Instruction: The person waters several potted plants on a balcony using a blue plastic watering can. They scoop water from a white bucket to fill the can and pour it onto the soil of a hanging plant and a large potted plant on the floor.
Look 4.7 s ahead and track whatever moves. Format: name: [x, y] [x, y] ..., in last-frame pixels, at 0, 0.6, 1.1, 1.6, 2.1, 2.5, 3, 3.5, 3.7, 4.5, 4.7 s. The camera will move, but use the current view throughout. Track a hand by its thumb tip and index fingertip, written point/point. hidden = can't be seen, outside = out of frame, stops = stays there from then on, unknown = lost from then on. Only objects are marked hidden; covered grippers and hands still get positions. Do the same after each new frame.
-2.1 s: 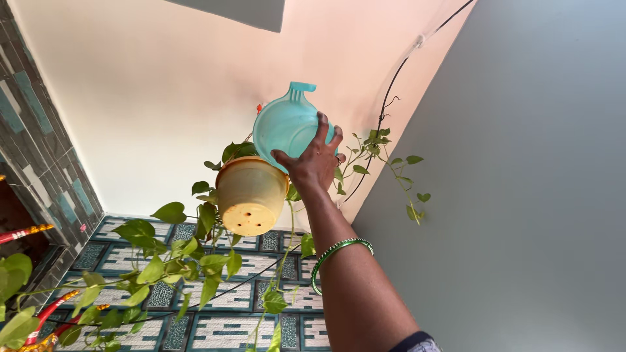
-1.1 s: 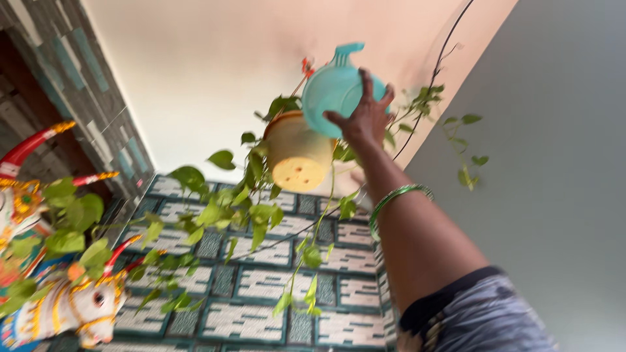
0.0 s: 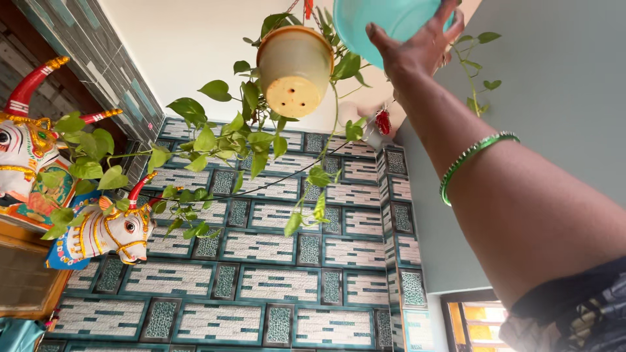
light blue plastic mug with handle: [385, 24] [359, 40] [360, 48] outside [407, 8] [379, 17] outside outside outside outside outside
left hand: [254, 308]/[238, 267] [287, 296]/[262, 243] [283, 148]/[251, 133] [386, 5]/[330, 23] [401, 89]/[334, 91] [332, 258]/[289, 186] [330, 221]/[285, 163] [320, 210]/[271, 141] [317, 168]/[278, 105] [227, 38]/[201, 19] [213, 47]/[190, 36]
right hand: [376, 26]/outside [343, 56]/[422, 53] [344, 55]/[437, 75] outside/[452, 43] [390, 9]/[472, 61] [355, 23]/[445, 67] outside/[422, 17] outside outside outside outside

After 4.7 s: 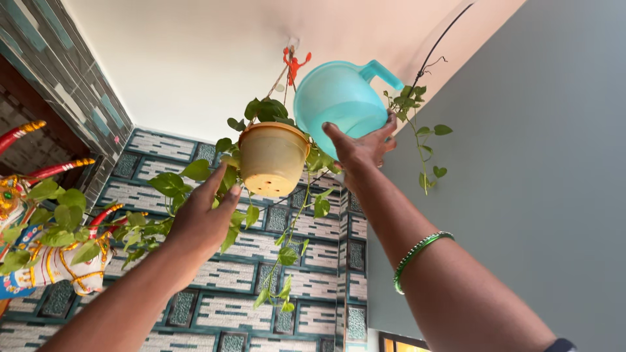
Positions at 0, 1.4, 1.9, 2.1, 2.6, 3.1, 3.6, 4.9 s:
light blue plastic mug with handle: [339, 105] [343, 65] [353, 73] [354, 67] [344, 48] [356, 79] [384, 45] [325, 93]
left hand: [240, 187]/[220, 164] [243, 221]/[224, 186] [236, 232]/[214, 195] [236, 235]/[213, 198] [232, 246]/[209, 207] [222, 243]/[198, 201] [216, 254]/[195, 209] [214, 256]/[192, 225]
right hand: [325, 129]/[389, 112] [326, 98]/[388, 59] [333, 102]/[400, 72] [330, 102]/[403, 70] [325, 86]/[390, 50] [331, 108]/[399, 87] [341, 90]/[422, 65] [292, 133]/[348, 88]

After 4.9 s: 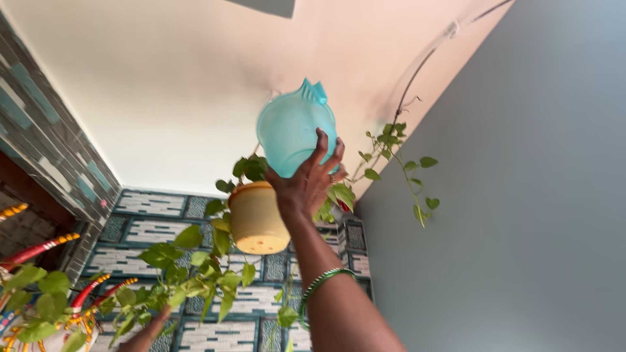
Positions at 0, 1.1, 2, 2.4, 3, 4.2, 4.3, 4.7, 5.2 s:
light blue plastic mug with handle: [296, 132] [261, 140] [286, 202] [273, 255] [272, 248] [276, 221] [277, 221] [313, 209] [317, 203]
left hand: [192, 314]/[167, 280] [186, 316]/[164, 289] [246, 320]/[215, 287] [249, 301]/[231, 273] [241, 317]/[228, 296] [262, 232]/[221, 228] [263, 233]/[222, 228] [273, 218]/[262, 213] [263, 224]/[260, 232]
right hand: [266, 174]/[318, 125] [236, 188]/[271, 126] [250, 238]/[342, 233] [239, 290]/[324, 280] [233, 281]/[325, 269] [263, 256]/[323, 245] [262, 261]/[327, 242] [275, 237]/[360, 242] [284, 222]/[375, 232]

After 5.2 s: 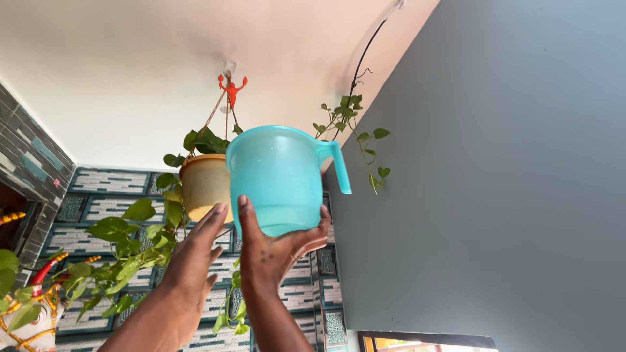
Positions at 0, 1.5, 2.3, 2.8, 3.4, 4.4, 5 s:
light blue plastic mug with handle: [275, 180] [283, 86] [303, 158] [267, 242] [237, 296] outside outside
left hand: [220, 200]/[220, 208] [186, 270]/[175, 255] [184, 286]/[172, 275] [234, 282]/[207, 280] [239, 310]/[182, 302] outside/[186, 319] outside
right hand: [242, 198]/[328, 207] [254, 121]/[318, 105] [291, 160]/[336, 195] [277, 247]/[307, 273] [252, 309]/[285, 324] outside/[287, 303] outside

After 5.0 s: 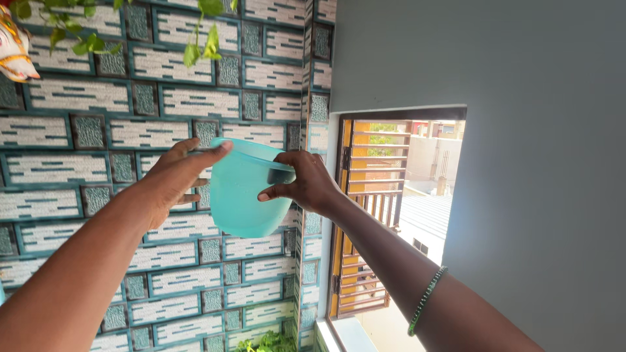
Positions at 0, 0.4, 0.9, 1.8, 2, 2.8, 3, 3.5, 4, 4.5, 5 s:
light blue plastic mug with handle: [250, 188] [260, 237] [297, 274] [297, 307] [297, 307] [297, 347] outside [296, 342] outside stops
left hand: [229, 155]/[201, 144] [239, 198]/[230, 207] [273, 265]/[268, 260] [280, 307]/[271, 291] [280, 299]/[275, 291] [280, 337]/[279, 322] [283, 342]/[279, 333] outside outside outside outside
right hand: [260, 203]/[271, 177] [267, 248]/[274, 224] [307, 292]/[310, 273] [308, 321]/[310, 311] [308, 315]/[309, 308] [319, 334]/[321, 331] [320, 344]/[321, 344] [314, 351]/outside outside outside outside

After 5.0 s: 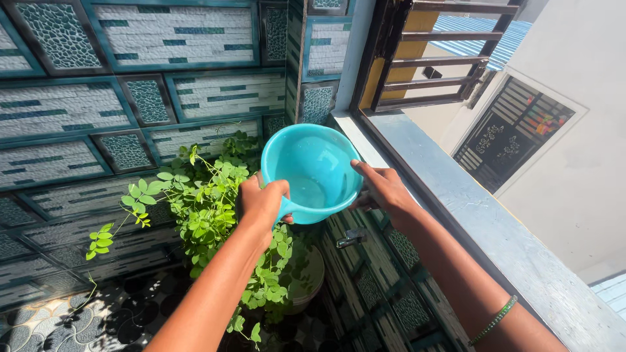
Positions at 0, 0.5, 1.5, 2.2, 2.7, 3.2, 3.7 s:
light blue plastic mug with handle: [310, 173] [280, 203] [243, 139] [173, 146] [198, 162] [198, 161] [206, 178]
left hand: [287, 193]/[286, 176] [285, 171]/[279, 143] [225, 124]/[214, 95] [141, 132]/[114, 110] [209, 145]/[203, 114] [216, 148]/[220, 126] [177, 165]/[157, 143]
right hand: [359, 166]/[352, 181] [339, 183]/[333, 190] [290, 156]/[282, 157] [233, 138]/[228, 147] [262, 178]/[249, 175] [256, 178]/[239, 176] [287, 186]/[288, 193]

